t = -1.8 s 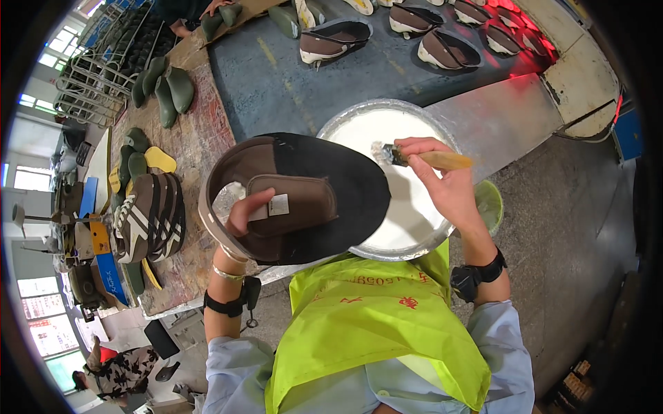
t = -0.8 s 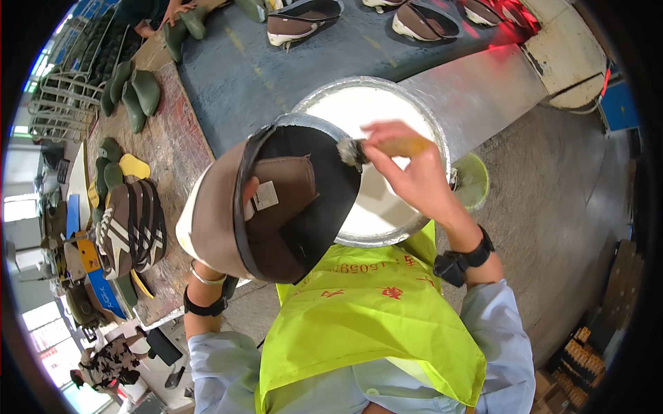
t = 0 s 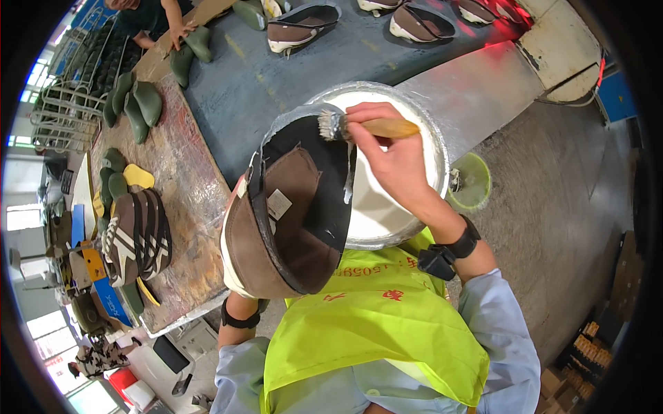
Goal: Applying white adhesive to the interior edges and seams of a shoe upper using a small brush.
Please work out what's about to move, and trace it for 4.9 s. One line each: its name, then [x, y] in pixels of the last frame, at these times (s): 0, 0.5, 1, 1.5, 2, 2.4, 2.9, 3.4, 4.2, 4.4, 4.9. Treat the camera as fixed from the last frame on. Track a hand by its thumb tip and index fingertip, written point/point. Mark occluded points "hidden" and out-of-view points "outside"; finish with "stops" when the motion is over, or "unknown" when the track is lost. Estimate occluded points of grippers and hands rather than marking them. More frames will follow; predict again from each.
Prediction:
wooden-handled glue brush: [368, 127] [398, 142] [379, 141] [372, 165] [358, 167] [377, 166] [357, 154] [380, 164] [377, 182] [369, 180] [381, 165]
brown shoe upper with white stripes: [288, 202] [273, 174] [296, 186] [284, 165] [283, 160] [257, 152] [270, 152] [252, 154] [268, 194] [266, 191] [227, 184]
left hand: [265, 211]/[265, 199] [280, 219]/[281, 214] [305, 221]/[308, 215] [261, 196]/[269, 181] [279, 191]/[277, 174] [231, 183]/[246, 168] [249, 184]/[256, 166] [261, 177]/[250, 157] [270, 167]/[264, 149] [266, 166]/[261, 150] [266, 159]/[262, 147]
right hand: [358, 132]/[359, 123] [388, 135]/[386, 128] [375, 130]/[366, 130] [365, 169]/[361, 164] [350, 175]/[348, 166] [364, 172]/[362, 169] [345, 162]/[345, 149] [370, 166]/[370, 157] [369, 189]/[365, 180] [360, 187]/[355, 178] [368, 175]/[367, 163]

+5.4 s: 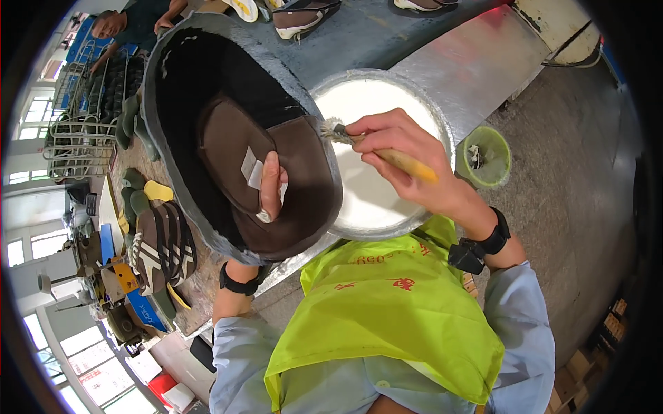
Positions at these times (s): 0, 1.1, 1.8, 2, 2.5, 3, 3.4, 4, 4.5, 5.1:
wooden-handled glue brush: [380, 150] [458, 96] [409, 111] [400, 119] [401, 125] [387, 139] [366, 133] [364, 148] [371, 159] [381, 149]
brown shoe upper with white stripes: [243, 143] [366, 43] [371, 25] stops
brown shoe upper with white stripes: [149, 249] [149, 249] [153, 250] [155, 246] [107, 285] [225, 232] [265, 222] [287, 217] [274, 214] [280, 200]
left hand: [275, 158]/[280, 171] [341, 52]/[350, 51] [145, 263]/[135, 243] [148, 264]/[137, 247] [121, 311]/[108, 298] [220, 252]/[211, 238] [262, 240]/[244, 221] [277, 225]/[277, 205] [254, 212]/[243, 188] [262, 210]/[252, 187]
right hand: [368, 163]/[364, 155] [454, 100]/[452, 91] [411, 112]/[405, 106] [400, 115]/[395, 108] [400, 123]/[394, 113] [378, 141]/[377, 137] [358, 140]/[354, 138] [358, 157]/[354, 152] [366, 153]/[364, 156] [377, 143]/[373, 144]

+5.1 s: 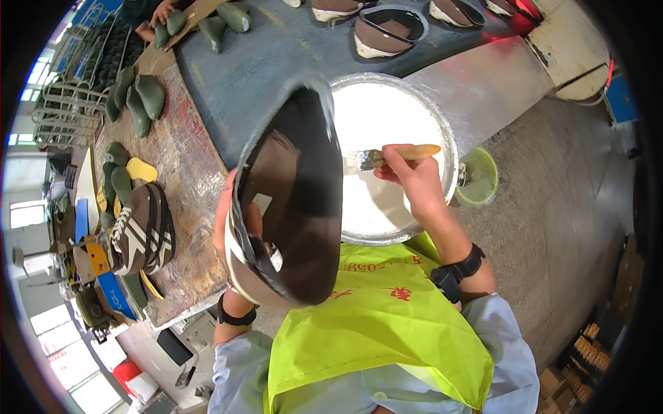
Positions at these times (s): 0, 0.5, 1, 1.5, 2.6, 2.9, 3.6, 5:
wooden-handled glue brush: [392, 156] [420, 125] [392, 95] [383, 180] [366, 204] [369, 160] [360, 192] [427, 104]
brown shoe upper with white stripes: [287, 195] [275, 213] [272, 186] [235, 196] [256, 172] [235, 192] [178, 221] [251, 41]
left hand: [264, 203]/[255, 176] [317, 203]/[292, 164] [290, 211]/[284, 191] [275, 189]/[272, 169] [247, 151]/[258, 137] [256, 164]/[275, 152] [232, 166]/[272, 149] [274, 65]/[279, 60]
right hand: [389, 149]/[383, 150] [425, 119]/[418, 113] [381, 102]/[381, 90] [374, 174]/[371, 172] [369, 206]/[356, 198] [359, 160]/[353, 150] [351, 202]/[345, 196] [427, 103]/[421, 103]

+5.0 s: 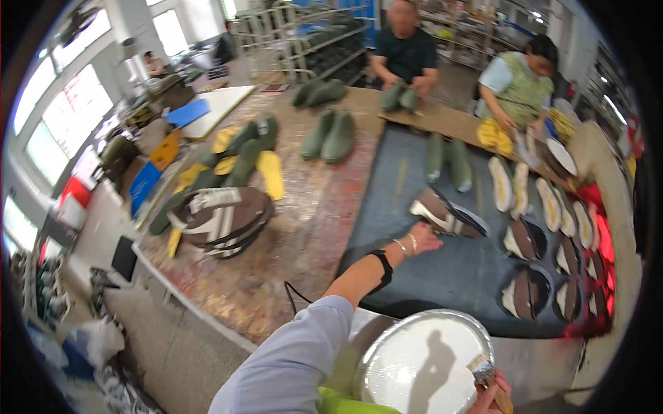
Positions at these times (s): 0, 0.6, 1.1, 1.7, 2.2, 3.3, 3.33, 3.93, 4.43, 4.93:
wooden-handled glue brush: [491, 383] [476, 395] outside outside [478, 401] [482, 410] [481, 411] [469, 411] [461, 401] [463, 389]
brown shoe upper with white stripes: [448, 214] [459, 236] stops
brown shoe upper with white stripes: [223, 214] [223, 214] [223, 214] [223, 214] [223, 214] [231, 207] [230, 208] [222, 261] [290, 292] [291, 290]
left hand: [431, 231]/[436, 229] [287, 303]/[290, 290] [286, 307]/[286, 292] [284, 306]/[283, 292] [277, 310]/[278, 298] [204, 196]/[226, 180] [204, 195]/[225, 181] [194, 266]/[202, 237] [277, 308]/[286, 281] [276, 306]/[287, 277]
right hand: [492, 384]/[488, 378] [478, 398]/[475, 386] outside/[482, 411] outside/[476, 407] [483, 403]/[487, 390] outside/[487, 405] outside/[482, 408] [473, 413]/[472, 407] [466, 407]/[467, 399] [470, 397]/[468, 389]

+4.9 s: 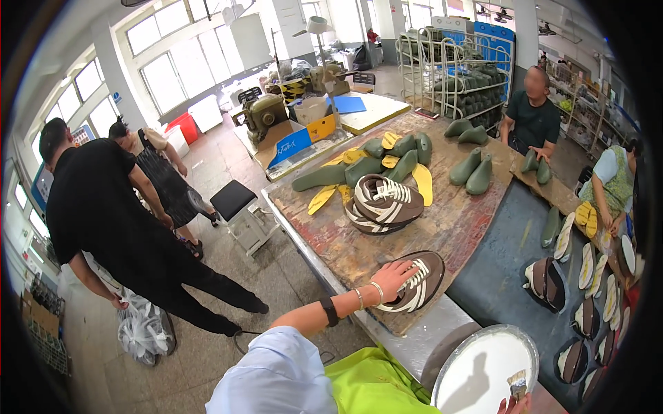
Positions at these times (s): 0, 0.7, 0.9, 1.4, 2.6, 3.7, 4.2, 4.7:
wooden-handled glue brush: [519, 392] [512, 397] [515, 393] [514, 398] outside [513, 388] [516, 376] [488, 394]
brown shoe upper with white stripes: [410, 282] [411, 282] [411, 282] [411, 281] [408, 281] [451, 334] [452, 365] [458, 333]
left hand: [393, 289]/[417, 267] [393, 290]/[417, 269] [395, 290]/[418, 268] [395, 290]/[416, 269] [392, 290]/[419, 267] [443, 326]/[461, 315] [464, 353]/[471, 354] [459, 322]/[474, 314]
right hand: [522, 400]/[521, 396] [518, 402]/[517, 394] [519, 401]/[519, 392] [517, 406]/[517, 397] outside/[513, 412] [511, 385]/[509, 382] [512, 374]/[513, 370] [491, 389]/[485, 388]

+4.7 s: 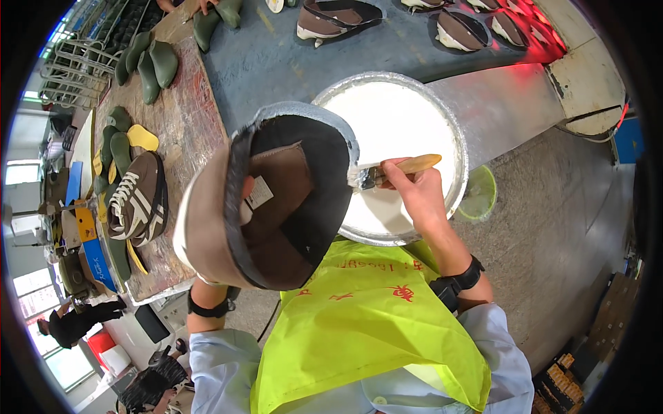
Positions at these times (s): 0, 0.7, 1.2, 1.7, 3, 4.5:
wooden-handled glue brush: [394, 170] [394, 179] [412, 132] [388, 188] [402, 149] [417, 163]
brown shoe upper with white stripes: [267, 199] [286, 179] [316, 170] [302, 154] [310, 132] [231, 141]
left hand: [246, 200]/[244, 175] [263, 186]/[236, 157] [304, 221]/[305, 202] [292, 187]/[291, 170] [297, 163]/[289, 153] [256, 156]/[257, 139]
right hand: [388, 166]/[384, 168] [391, 169]/[380, 172] [403, 132]/[401, 119] [380, 185]/[376, 186] [389, 147]/[388, 137] [407, 165]/[403, 153]

